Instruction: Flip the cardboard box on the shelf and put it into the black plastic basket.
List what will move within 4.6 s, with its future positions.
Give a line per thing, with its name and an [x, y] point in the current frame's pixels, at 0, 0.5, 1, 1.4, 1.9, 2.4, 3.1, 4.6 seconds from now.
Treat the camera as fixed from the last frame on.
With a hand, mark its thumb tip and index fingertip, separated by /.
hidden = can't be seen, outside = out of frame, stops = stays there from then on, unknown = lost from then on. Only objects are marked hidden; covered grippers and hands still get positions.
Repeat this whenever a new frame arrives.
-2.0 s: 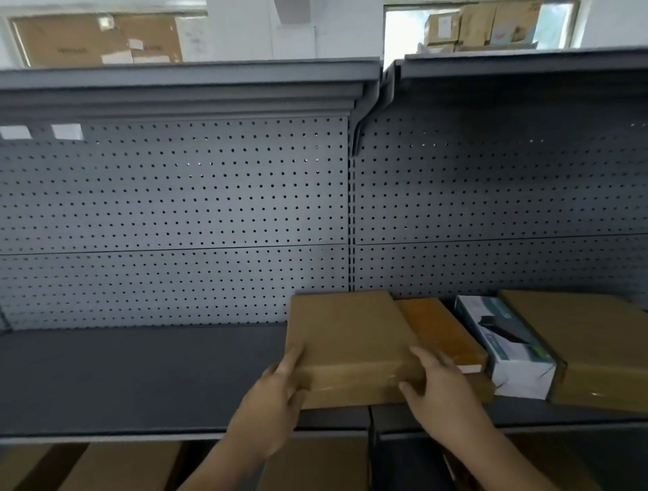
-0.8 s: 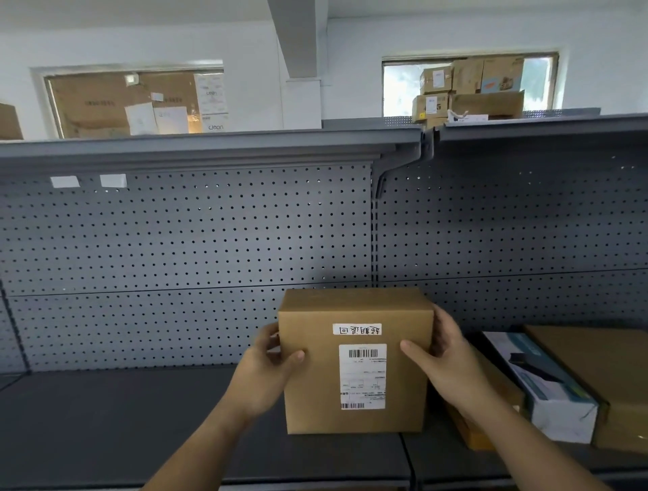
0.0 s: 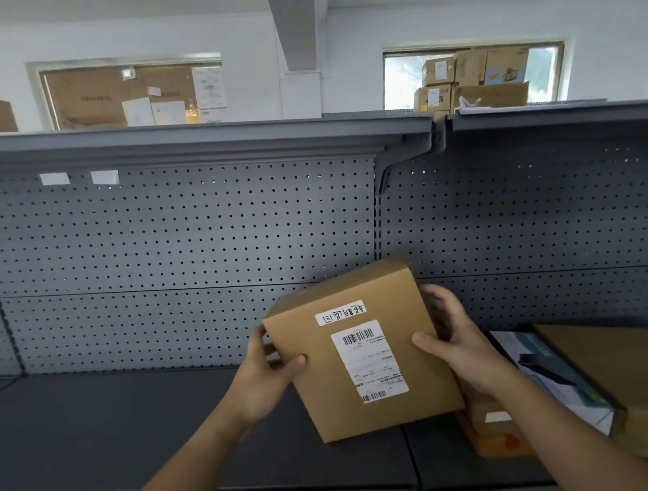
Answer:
square brown cardboard box: [362, 352] [361, 353] [338, 382] [358, 354] [329, 366] [320, 378] [333, 293] [353, 311]
left hand: [302, 357]/[279, 321] [340, 296]/[331, 237] [288, 351]/[275, 307] [295, 339]/[287, 282] [278, 371]/[265, 312] [270, 414]/[255, 359] [256, 319]/[259, 287] [244, 354]/[256, 318]
right hand: [409, 336]/[421, 285] [376, 312]/[364, 263] [392, 362]/[412, 297] [392, 320]/[396, 253] [385, 326]/[402, 257] [368, 396]/[387, 350] [401, 318]/[412, 277] [469, 354]/[452, 302]

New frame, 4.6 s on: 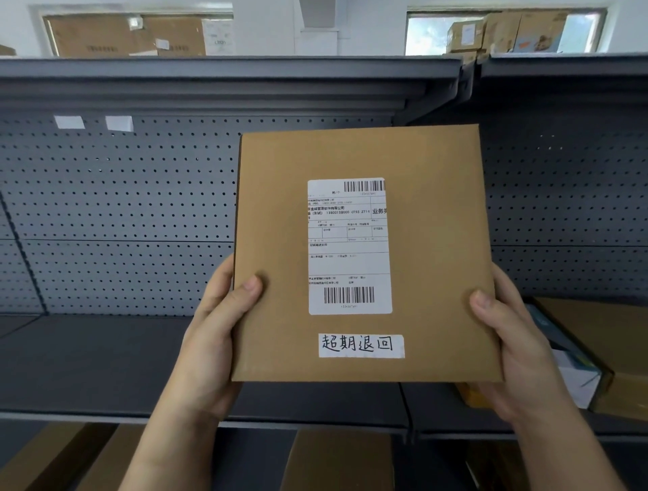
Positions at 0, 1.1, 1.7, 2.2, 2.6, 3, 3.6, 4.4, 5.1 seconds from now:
square brown cardboard box: [364, 255] outside hidden hidden hidden hidden outside outside outside
left hand: [260, 286]/[270, 258] outside unknown
right hand: [472, 299]/[461, 255] [158, 392]/[132, 353] outside outside outside outside outside outside outside

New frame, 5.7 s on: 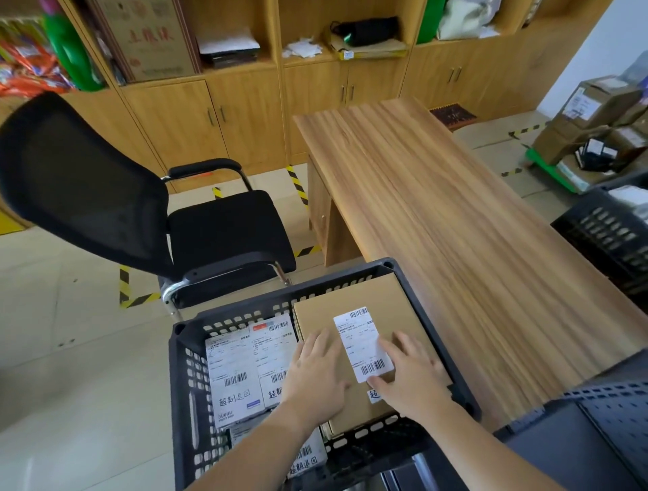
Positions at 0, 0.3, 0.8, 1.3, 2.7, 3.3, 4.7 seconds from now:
square brown cardboard box: [367, 349] [367, 351] [379, 376] [379, 376] hidden hidden hidden
left hand: [350, 373]/[341, 325] [347, 372]/[341, 334] [353, 291]/[350, 246] outside unknown
right hand: [368, 374]/[379, 332] [371, 372]/[374, 340] [406, 278]/[414, 239] outside unknown

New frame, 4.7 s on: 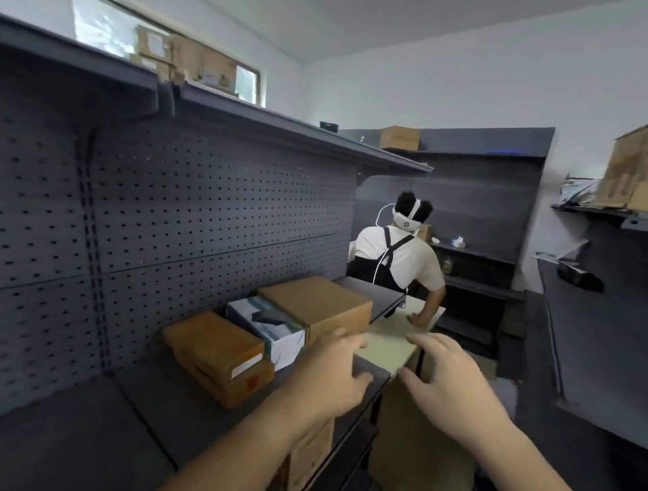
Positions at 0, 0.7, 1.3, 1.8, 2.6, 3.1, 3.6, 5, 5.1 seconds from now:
small narrow cardboard box with orange tape: [215, 345] [215, 345] [208, 356] [205, 359] [201, 307] [196, 299] [202, 290] [195, 305] [197, 306]
left hand: [372, 367]/[367, 338] [233, 349]/[220, 342] [218, 363]/[175, 371] [200, 382]/[207, 375] [194, 353]/[184, 337] [207, 329]/[192, 300] [250, 306]/[204, 290] [209, 334]/[179, 302] [209, 330]/[173, 297]
right hand: [397, 367]/[403, 333] [249, 345]/[239, 322] [239, 355]/[230, 337] [232, 356]/[226, 332] [242, 322]/[242, 306] [244, 316]/[237, 298] [250, 308]/[233, 298] [244, 326]/[246, 296] [248, 324]/[249, 293]

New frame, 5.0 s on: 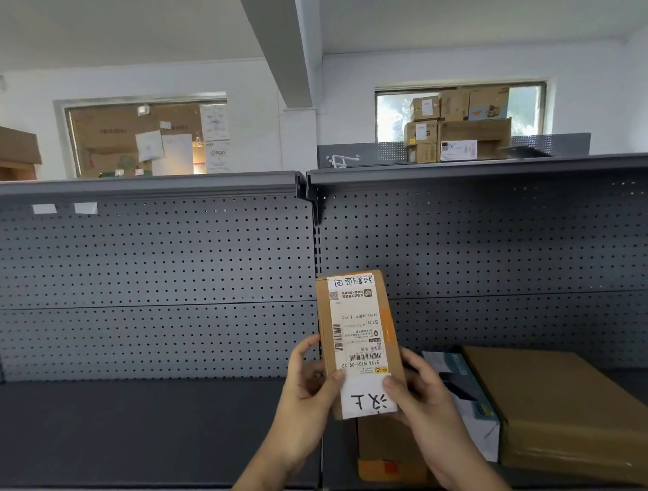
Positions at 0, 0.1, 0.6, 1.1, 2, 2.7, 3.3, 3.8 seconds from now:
small narrow cardboard box with orange tape: [359, 344] [361, 346] [354, 328] [366, 332] [364, 318] [303, 336] outside outside
left hand: [341, 375]/[325, 338] [341, 372]/[321, 333] [304, 333]/[296, 316] [346, 346]/[334, 310] [344, 337]/[332, 308] [241, 351]/[234, 325] outside unknown
right hand: [384, 382]/[394, 351] [389, 382]/[399, 349] [408, 358]/[432, 325] [391, 299]/[403, 260] [386, 338]/[396, 308] [327, 351]/[333, 321] outside outside

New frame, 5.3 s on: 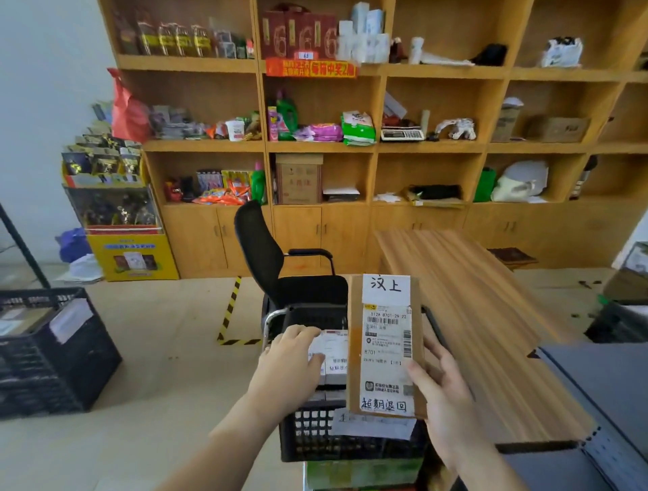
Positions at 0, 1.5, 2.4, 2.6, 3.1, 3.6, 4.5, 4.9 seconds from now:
small narrow cardboard box with orange tape: [385, 345] [321, 376] [323, 393] [324, 385] [330, 351] hidden hidden hidden
left hand: [322, 349]/[321, 323] [304, 376]/[315, 377] [309, 411]/[308, 411] [313, 401]/[314, 401] [326, 283]/[327, 272] [406, 201]/[412, 182] unknown
right hand: [410, 364]/[417, 340] [338, 382]/[328, 373] [337, 412]/[336, 412] [333, 402]/[332, 401] [350, 277]/[348, 261] [430, 204]/[438, 180] unknown

